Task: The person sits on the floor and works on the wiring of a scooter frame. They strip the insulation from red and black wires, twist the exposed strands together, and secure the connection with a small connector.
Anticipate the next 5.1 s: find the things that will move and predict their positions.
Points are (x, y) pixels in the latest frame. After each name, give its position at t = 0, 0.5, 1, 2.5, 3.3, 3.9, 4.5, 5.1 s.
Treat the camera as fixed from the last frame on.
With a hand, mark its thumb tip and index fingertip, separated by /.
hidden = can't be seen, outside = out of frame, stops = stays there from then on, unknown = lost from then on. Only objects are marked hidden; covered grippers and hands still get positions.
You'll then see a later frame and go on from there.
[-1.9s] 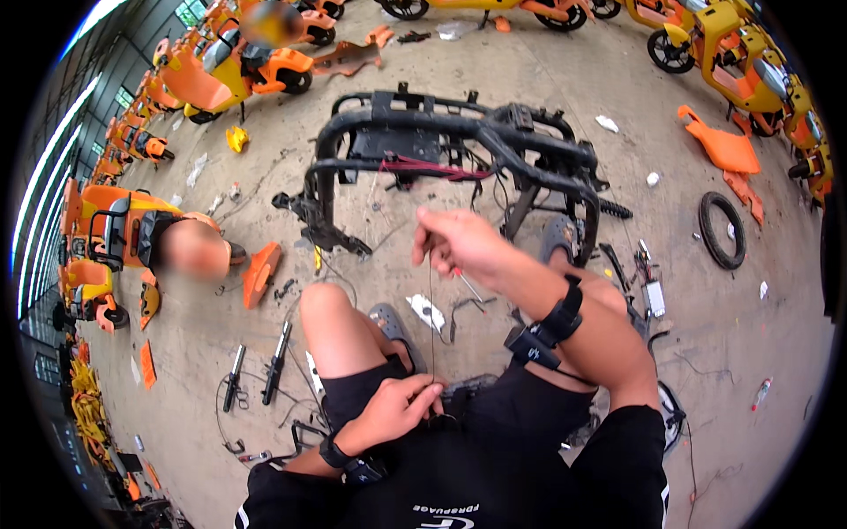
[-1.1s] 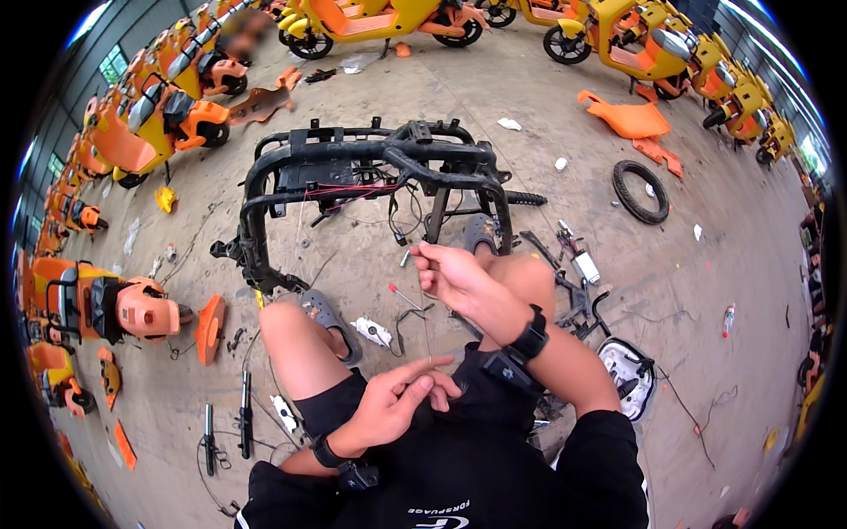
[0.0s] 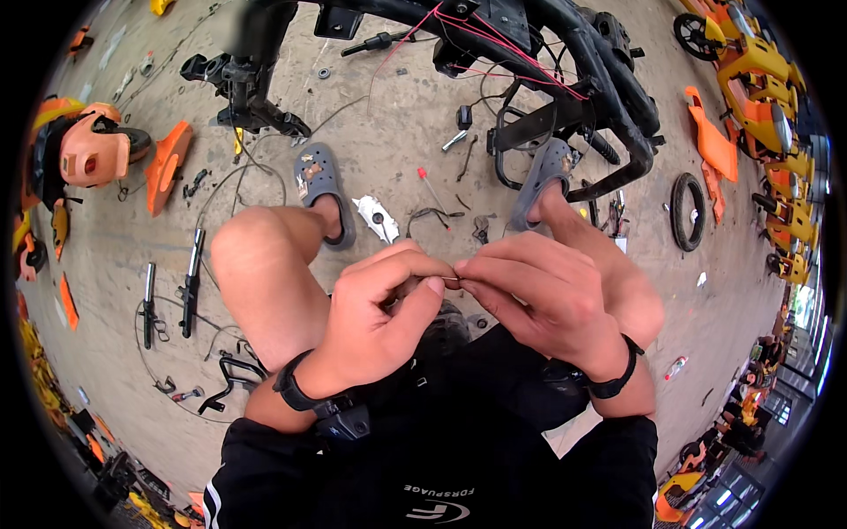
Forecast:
thin dark wire piece: (454, 280) (452, 270) hidden hidden (450, 256) (453, 262) (450, 266) hidden
left hand: (439, 279)/(453, 274) (439, 277)/(445, 265) (387, 249)/(398, 236) (391, 248)/(406, 247) (439, 273)/(448, 256) (443, 273)/(452, 255) (433, 279)/(447, 263) (400, 255)/(402, 254)
right hand: (471, 287)/(465, 265) (469, 275)/(472, 259) (444, 278)/(448, 237) (423, 273)/(427, 245) (461, 258)/(456, 228) (465, 260)/(462, 233) (459, 275)/(456, 247) (424, 275)/(428, 252)

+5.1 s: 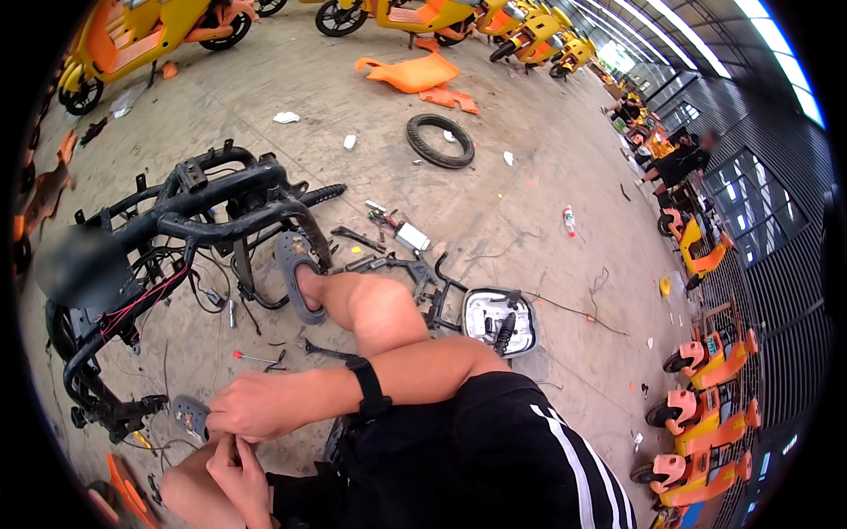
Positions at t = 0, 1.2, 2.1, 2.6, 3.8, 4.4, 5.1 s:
thin dark wire piece: hidden (252, 424) (218, 415) hidden (243, 404) (244, 403) (251, 407)
left hand: (236, 434)/(241, 431) (257, 439)/(251, 425) (214, 430)/(214, 418) (207, 442)/(207, 436) (251, 414)/(253, 398) (254, 416)/(247, 400) (258, 418)/(250, 404)
right hand: (244, 436)/(230, 424) (255, 432)/(217, 420) (237, 424)/(229, 415) (229, 401)/(224, 394) (254, 409)/(220, 399) (251, 403)/(222, 397) (254, 399)/(227, 397)

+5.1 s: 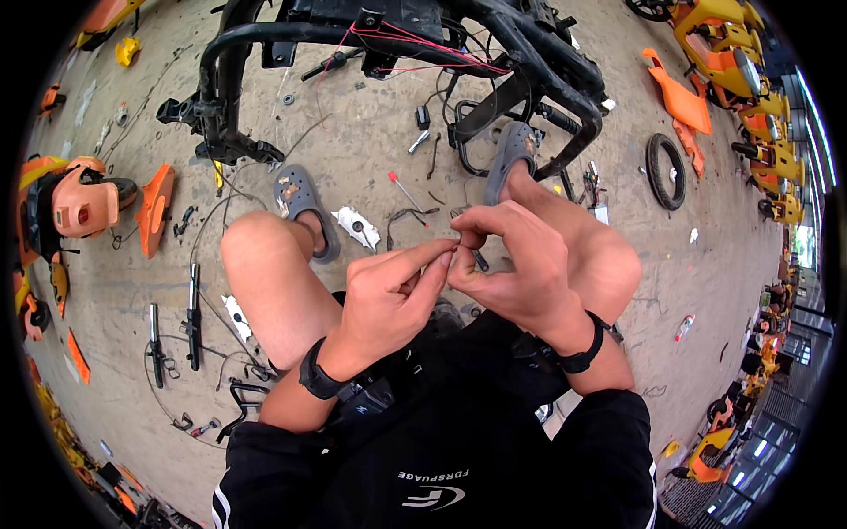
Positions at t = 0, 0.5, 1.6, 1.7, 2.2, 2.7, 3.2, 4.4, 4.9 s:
thin dark wire piece: (457, 246) (445, 223) hidden hidden (434, 248) (436, 248) (431, 245) (430, 254) (440, 257)
left hand: (442, 259)/(448, 241) (424, 253)/(431, 233) (412, 261)/(417, 245) (415, 265)/(419, 248) (427, 266)/(430, 247) (425, 264)/(431, 245) (423, 262)/(427, 243) (425, 269)/(433, 251) (424, 272)/(432, 255)
right hand: (468, 242)/(462, 219) (464, 250)/(467, 234) (420, 267)/(417, 229) (423, 269)/(419, 232) (436, 264)/(432, 234) (440, 261)/(439, 219) (436, 259)/(428, 228) (438, 256)/(424, 226) (439, 257)/(442, 229)

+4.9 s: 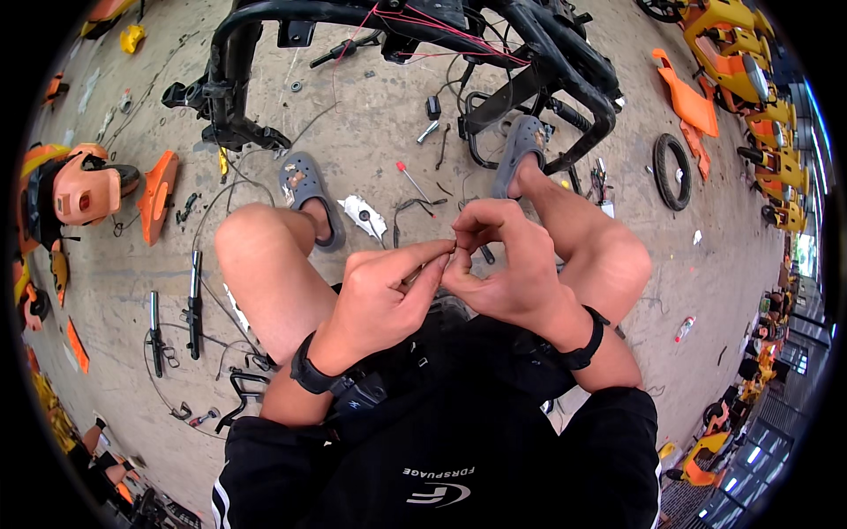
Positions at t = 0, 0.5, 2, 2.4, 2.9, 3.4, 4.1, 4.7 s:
thin dark wire piece: (455, 247) (458, 239) (459, 248) (462, 247) (463, 240) (445, 234) (437, 237) (429, 235)
left hand: (439, 262)/(447, 244) (439, 259)/(448, 241) (448, 267)/(453, 247) (449, 264)/(455, 247) (444, 262)/(450, 246) (436, 253)/(440, 231) (430, 249)/(432, 234) (420, 244)/(425, 233)
right hand: (454, 247)/(460, 217) (459, 240)/(470, 209) (457, 253)/(465, 217) (464, 249)/(472, 213) (466, 239)/(475, 210) (453, 248)/(451, 212) (438, 243)/(436, 210) (436, 242)/(433, 224)

